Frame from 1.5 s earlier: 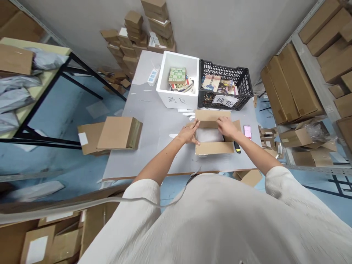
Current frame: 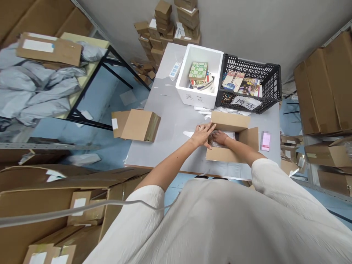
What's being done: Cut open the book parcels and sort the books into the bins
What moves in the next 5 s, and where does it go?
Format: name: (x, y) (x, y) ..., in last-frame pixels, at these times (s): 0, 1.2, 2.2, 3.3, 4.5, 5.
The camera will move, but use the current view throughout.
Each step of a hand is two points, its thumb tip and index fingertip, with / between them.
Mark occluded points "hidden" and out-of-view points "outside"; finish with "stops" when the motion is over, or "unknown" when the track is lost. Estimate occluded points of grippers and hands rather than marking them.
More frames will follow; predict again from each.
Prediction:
open cardboard box: (230, 138) (228, 138) (224, 136) (224, 136) (229, 135) (219, 124)
white foam wrapping sheet: (227, 137) (230, 133) (266, 140) (255, 150) (253, 154) (253, 154)
black puzzle book: hidden hidden (254, 132) (253, 138) (249, 140) (249, 140)
left hand: (212, 151)/(216, 125) (214, 149)/(216, 124) (208, 146)/(212, 124) (210, 146)/(212, 125) (210, 152)/(213, 131) (201, 143)/(199, 120)
right hand: (216, 141)/(213, 141) (240, 132)/(235, 130) (268, 143)/(270, 142) (258, 152)/(261, 147) (250, 150)/(246, 140) (240, 143)/(240, 132)

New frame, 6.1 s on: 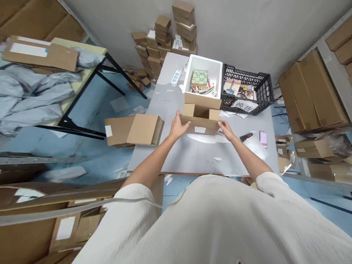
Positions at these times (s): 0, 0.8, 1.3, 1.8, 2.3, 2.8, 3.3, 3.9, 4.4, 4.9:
white foam wrapping sheet: (255, 147) (254, 147) (253, 146) (255, 144) (240, 150) (235, 150) (242, 151) (240, 150) (239, 151) (237, 149)
left hand: (190, 122)/(178, 108) (232, 137)/(236, 133) (241, 151)/(244, 148) (239, 146)/(236, 144) (226, 145)/(225, 142) (224, 149)/(224, 143) (236, 148)/(234, 147) (226, 140)/(224, 137) (232, 150)/(232, 148) (231, 145)/(229, 147)
right hand: (217, 121)/(218, 122) (246, 139)/(244, 138) (255, 150)/(257, 144) (242, 150)/(239, 151) (242, 150)/(242, 146) (236, 149)/(235, 147) (244, 145)/(242, 145) (235, 145)/(233, 145) (244, 149)/(242, 150) (241, 150)/(238, 149)

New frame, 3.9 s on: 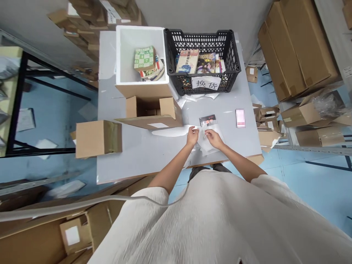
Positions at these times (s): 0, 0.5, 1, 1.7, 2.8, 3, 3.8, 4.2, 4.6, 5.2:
white foam wrapping sheet: (207, 140) (210, 139) (204, 139) (205, 139) (210, 144) (211, 143) (210, 142) (213, 139) (206, 140) (180, 107)
black and yellow utility knife: hidden hidden (216, 133) (225, 129) stops
left hand: (198, 129)/(196, 126) (206, 139)/(207, 136) (203, 134)/(201, 136) (206, 133)/(202, 136) (207, 143)/(203, 136) (203, 142)/(203, 139) (204, 145)/(200, 139) (204, 144)/(204, 140) (193, 135)/(196, 132) (178, 116)/(180, 109)
right hand: (206, 133)/(204, 134) (220, 134)/(218, 135) (217, 137)/(214, 135) (225, 137)/(227, 135) (208, 141)/(203, 139) (210, 136)/(205, 135) (214, 132)/(215, 125) (215, 130)/(217, 126) (217, 124)/(217, 121) (180, 99)/(181, 97)

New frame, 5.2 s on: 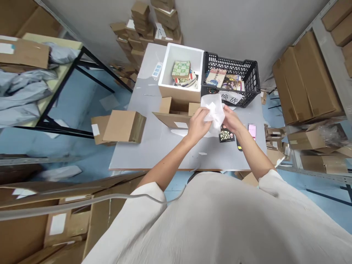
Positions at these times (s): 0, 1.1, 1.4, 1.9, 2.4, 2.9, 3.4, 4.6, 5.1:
white foam wrapping sheet: (213, 112) (186, 102) (186, 103) (185, 103) (177, 102) (170, 99) stops
left hand: (208, 119)/(212, 113) (174, 111)/(178, 108) (174, 109)/(179, 108) (176, 104)/(176, 96) (178, 110)/(182, 108) (206, 119)/(215, 118) (215, 134)/(220, 133) (221, 141)/(219, 140) unknown
right hand: (217, 106)/(213, 105) (187, 116)/(182, 115) (184, 113)/(179, 112) (189, 100)/(191, 95) (187, 110)/(186, 111) (222, 121)/(220, 121) (229, 139)/(227, 137) (226, 145)/(224, 140) (227, 142)/(228, 137)

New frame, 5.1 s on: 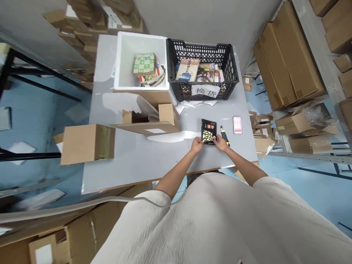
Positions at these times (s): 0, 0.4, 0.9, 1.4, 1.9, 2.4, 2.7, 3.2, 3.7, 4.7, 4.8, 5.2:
black puzzle book: (208, 132) (205, 130) (202, 130) (197, 130) (203, 133) (204, 131) (199, 129) (198, 131) (202, 118) (146, 77) stops
right hand: (213, 140)/(214, 134) (210, 134)/(209, 135) (206, 134)/(208, 134) (199, 142)/(196, 138) (209, 136)/(211, 137) (206, 135)/(208, 133) (199, 141)/(196, 139) (205, 141)/(206, 138) (208, 130)/(210, 130) (156, 104)/(160, 98) (155, 104)/(159, 99) (136, 108)/(140, 99)

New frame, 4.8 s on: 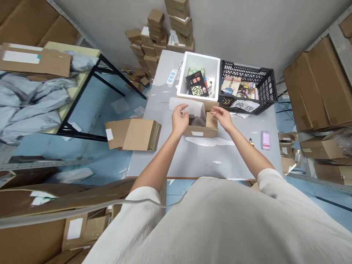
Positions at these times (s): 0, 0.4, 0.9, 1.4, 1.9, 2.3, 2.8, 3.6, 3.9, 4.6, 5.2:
open cardboard box: (199, 122) (199, 122) (199, 122) (199, 122) (197, 120) (198, 119) (197, 120) (225, 116) (254, 121) (319, 150) (305, 156)
white foam wrapping sheet: (190, 109) (190, 109) (198, 116) (197, 118) (197, 116) (197, 116) (197, 115) (231, 116) (267, 123) (342, 156) hidden
left hand: (188, 114)/(188, 106) (188, 115)/(185, 101) (196, 121)/(199, 121) (196, 119)/(196, 124) (193, 127)/(194, 115) (191, 121)/(186, 111) (189, 128)/(190, 120) (216, 130)/(215, 120) (245, 137)/(246, 123) (301, 154)/(310, 143) (293, 153)/(303, 147)
right hand: (210, 111)/(211, 108) (197, 113)/(198, 105) (203, 121)/(201, 121) (206, 118)/(202, 119) (220, 107)/(223, 102) (212, 121)/(216, 112) (208, 133)/(207, 124) (234, 137)/(234, 124) (260, 144)/(262, 132) (315, 173)/(323, 166) (304, 171)/(305, 165)

